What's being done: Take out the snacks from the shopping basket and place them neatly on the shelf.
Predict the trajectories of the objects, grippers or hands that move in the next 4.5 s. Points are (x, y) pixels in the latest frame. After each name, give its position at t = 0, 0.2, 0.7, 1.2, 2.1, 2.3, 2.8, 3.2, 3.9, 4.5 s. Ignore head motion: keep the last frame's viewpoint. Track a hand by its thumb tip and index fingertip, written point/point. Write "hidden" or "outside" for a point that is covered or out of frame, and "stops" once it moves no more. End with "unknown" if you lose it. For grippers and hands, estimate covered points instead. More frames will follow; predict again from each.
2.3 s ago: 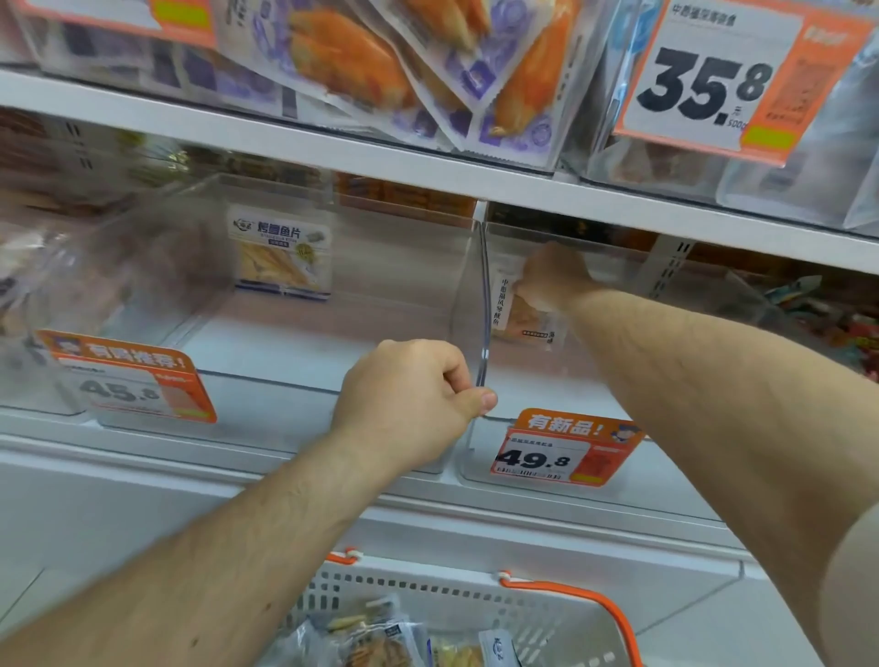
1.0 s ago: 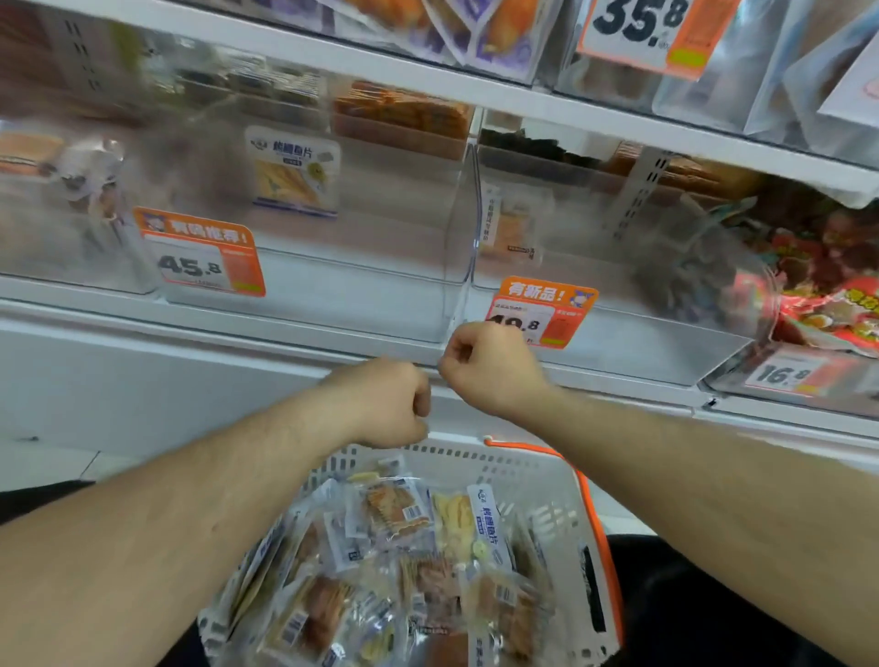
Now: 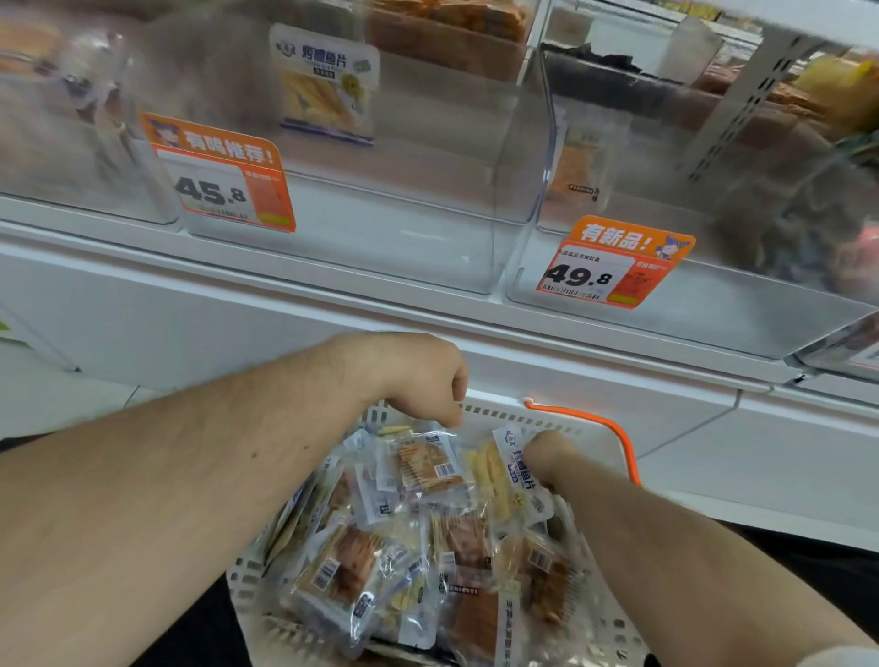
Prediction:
white and blue packet of yellow fish slices: (508, 477) (505, 461) (452, 353) (394, 206) (334, 93) (333, 97) (331, 98) (329, 94) (320, 88) (320, 88)
left hand: (465, 419)/(463, 398) (445, 404)/(443, 381) (427, 335)/(435, 323) (339, 180)/(347, 151) (233, 100)/(237, 82) (239, 114)/(240, 89) (242, 117)/(247, 94) (243, 116)/(246, 92) (341, 148)/(333, 154) (391, 409)/(377, 398)
right hand: (543, 454)/(535, 469) (531, 418)/(522, 422) (471, 293)/(479, 293) (425, 208)/(426, 211) (343, 91)/(357, 101) (339, 111)/(360, 116) (343, 93)/(369, 107) (341, 94)/(368, 111) (370, 82)/(363, 77) (432, 428)/(443, 432)

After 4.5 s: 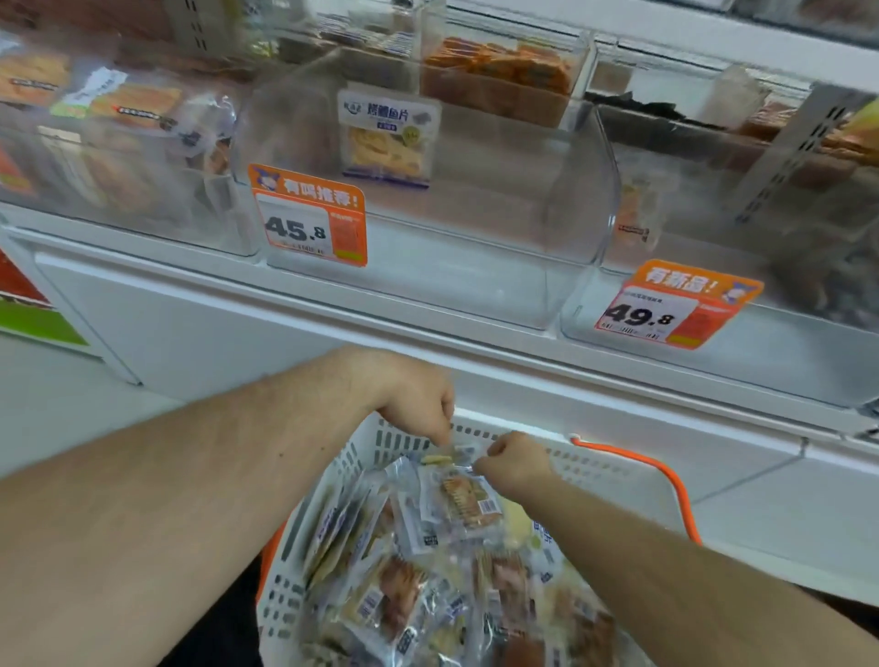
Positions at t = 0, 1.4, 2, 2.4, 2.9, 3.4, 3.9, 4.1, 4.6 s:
clear orange fish snack packet: (467, 501) (545, 387) (654, 348) (759, 187) (636, 214) (625, 213) (637, 204) (636, 211) (636, 211)
left hand: (447, 439)/(433, 428) (518, 382)/(530, 374) (641, 335)/(608, 345) (655, 236)/(594, 192) (606, 230)/(579, 246) (604, 232)/(577, 240) (608, 232)/(570, 247) (629, 245)/(579, 225) (547, 367)/(534, 331)
right hand: (478, 461)/(490, 465) (582, 388)/(547, 371) (696, 313)/(694, 321) (844, 161)/(842, 152) (647, 186)/(655, 191) (629, 182)/(639, 185) (659, 166)/(667, 176) (688, 153)/(676, 157) (575, 295)/(576, 307)

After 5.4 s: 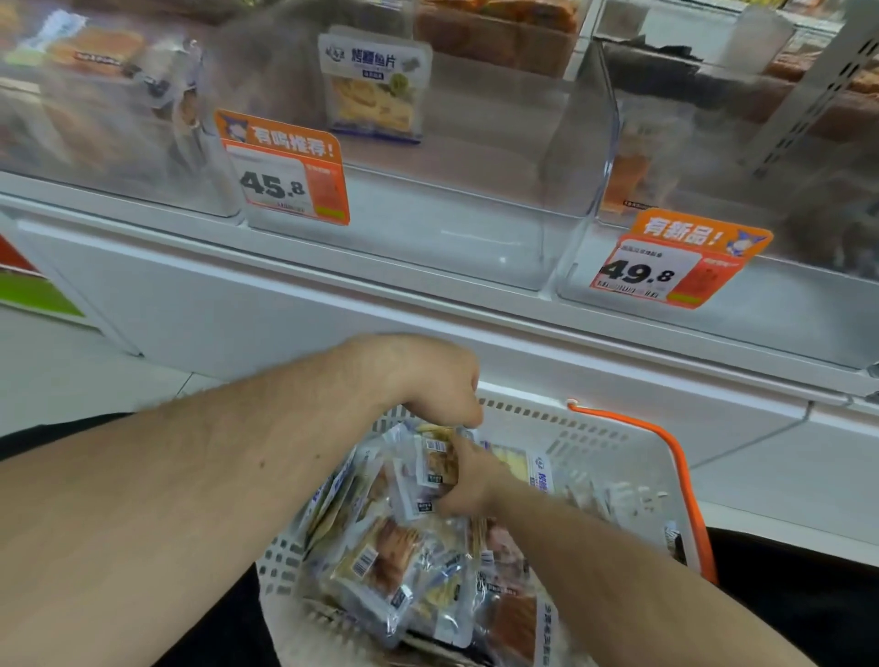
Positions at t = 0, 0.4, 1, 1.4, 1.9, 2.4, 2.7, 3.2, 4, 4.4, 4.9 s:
clear orange fish snack packet: (437, 465) (436, 462) (525, 380) (586, 367) (705, 227) (681, 169) (634, 179) (628, 194) (639, 166) stops
clear orange fish snack packet: (501, 547) (501, 547) (501, 547) (501, 547) (501, 547) (501, 547) (501, 547) (501, 547) (501, 547) (501, 547) (515, 517)
left hand: (477, 408)/(455, 408) (483, 406)/(457, 400) (499, 381)/(493, 360) (559, 372)/(569, 351) (688, 256)/(654, 221) (616, 191)/(550, 235) (615, 192)/(553, 234) (611, 193)/(547, 237) (541, 348)/(521, 310) (503, 433)/(492, 419) (500, 436)/(479, 428)
right hand: (433, 509)/(448, 439) (448, 480)/(447, 465) (540, 369)/(547, 377) (617, 329)/(630, 304) (769, 201)/(813, 210) (709, 143)/(719, 146) (638, 155)/(649, 148) (633, 166)/(641, 150) (597, 254)/(600, 250) (522, 483)/(538, 462) (526, 494)/(539, 498)

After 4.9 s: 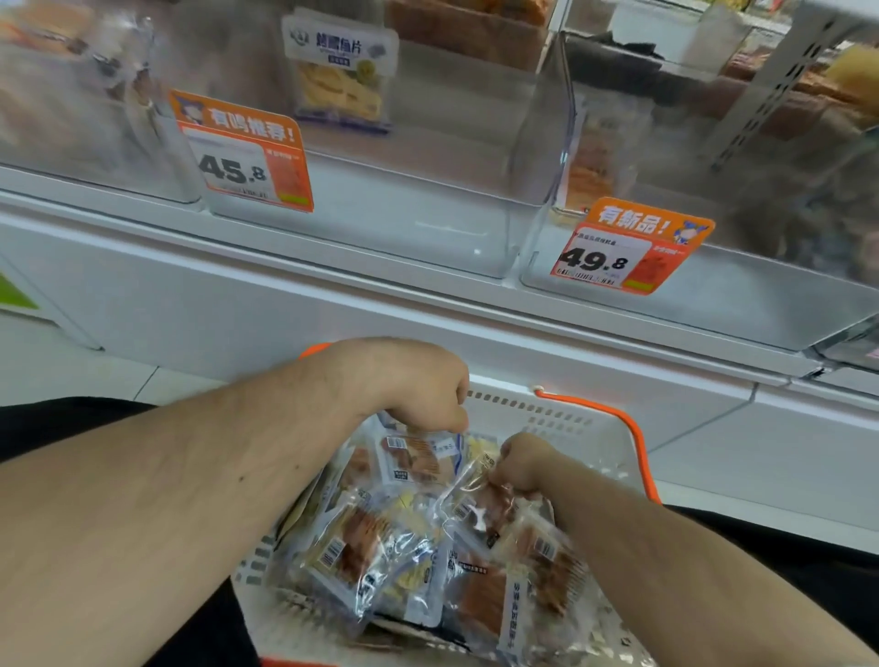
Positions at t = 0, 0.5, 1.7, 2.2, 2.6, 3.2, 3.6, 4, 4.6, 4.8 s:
clear orange fish snack packet: (481, 498) (481, 388) (597, 264) (651, 143) (611, 191) (604, 198) (600, 201) (599, 196) (599, 160) (602, 156)
left hand: (465, 419)/(444, 412) (463, 324)/(431, 335) (570, 300)/(562, 227) (569, 184)/(521, 219) (561, 183)/(519, 221) (565, 184)/(522, 219) stops
right hand: (495, 478)/(507, 481) (522, 385)/(532, 376) (600, 263)/(612, 250) (680, 124)/(689, 100) (590, 174)/(597, 163) (560, 213)/(580, 173) (562, 215)/(581, 169) (562, 207)/(583, 158) (561, 172)/(577, 107) (570, 188)/(581, 86)

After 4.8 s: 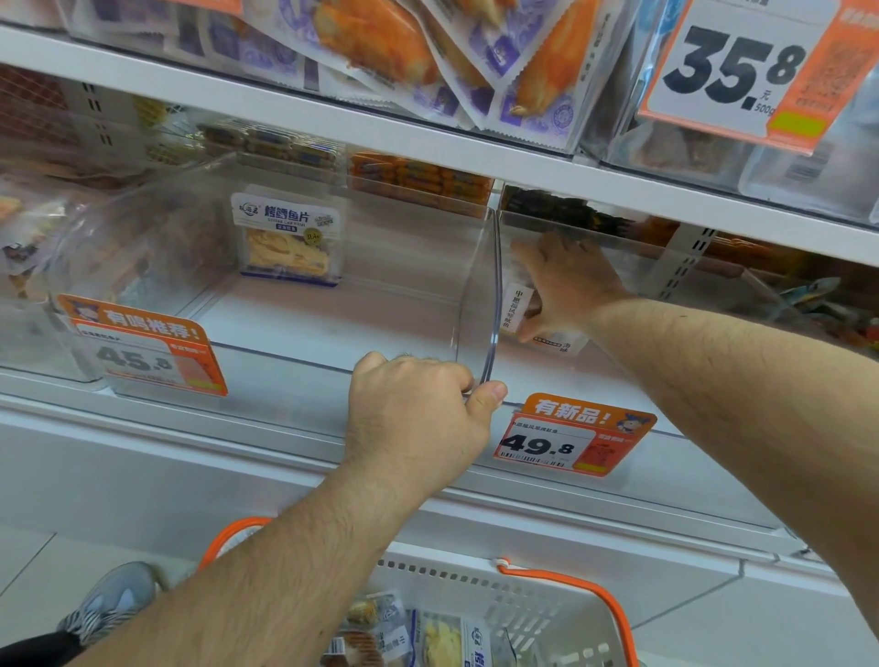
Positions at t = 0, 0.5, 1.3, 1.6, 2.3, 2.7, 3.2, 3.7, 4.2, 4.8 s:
white and blue packet of yellow fish slices: (452, 641) (452, 641) (452, 641) (452, 641) (452, 641) (449, 644) (441, 615) (347, 432) (305, 252) (302, 253)
left hand: (501, 366)/(465, 392) (501, 366)/(466, 389) (498, 368)/(465, 401) (507, 399)/(482, 354) outside outside/(389, 640) (389, 626)/(395, 537) (274, 428)/(265, 415) (102, 190)/(103, 192) (134, 273)/(113, 239)
right hand: (517, 343)/(518, 251) (528, 324)/(570, 266) (577, 296)/(604, 281) (561, 309)/(570, 308) outside outside (431, 637)/(450, 625) (353, 460)/(412, 423) (300, 254)/(317, 246) (303, 236)/(310, 241)

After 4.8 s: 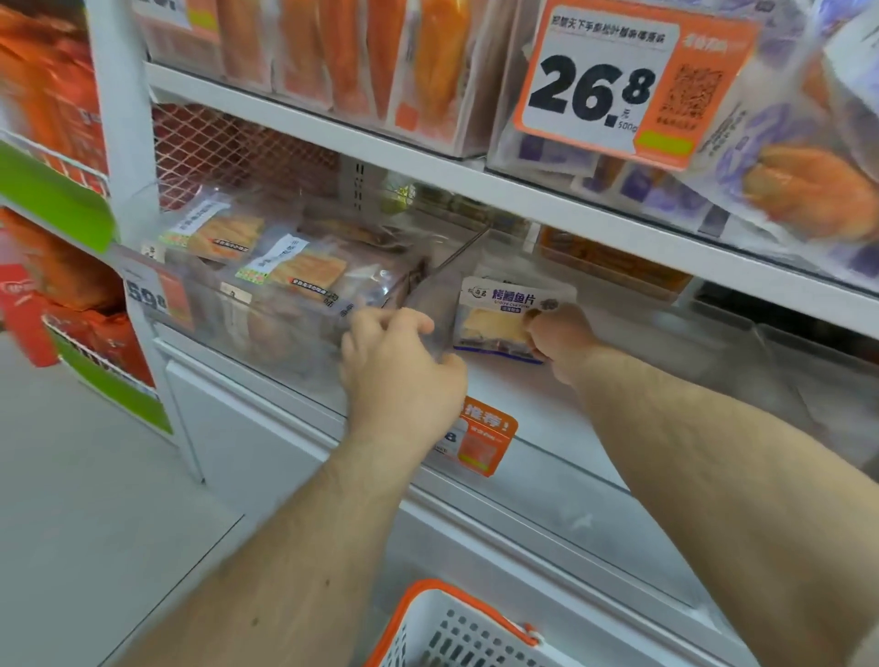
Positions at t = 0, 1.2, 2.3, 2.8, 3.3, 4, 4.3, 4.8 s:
left hand: (442, 349)/(426, 314) (452, 356)/(438, 328) (455, 360)/(445, 335) (453, 358)/(442, 335) (496, 366)/(482, 330) outside outside outside
right hand: (530, 311)/(531, 315) (513, 356)/(564, 338) (501, 336)/(563, 312) (500, 340)/(570, 320) (582, 345)/(579, 353) outside outside outside

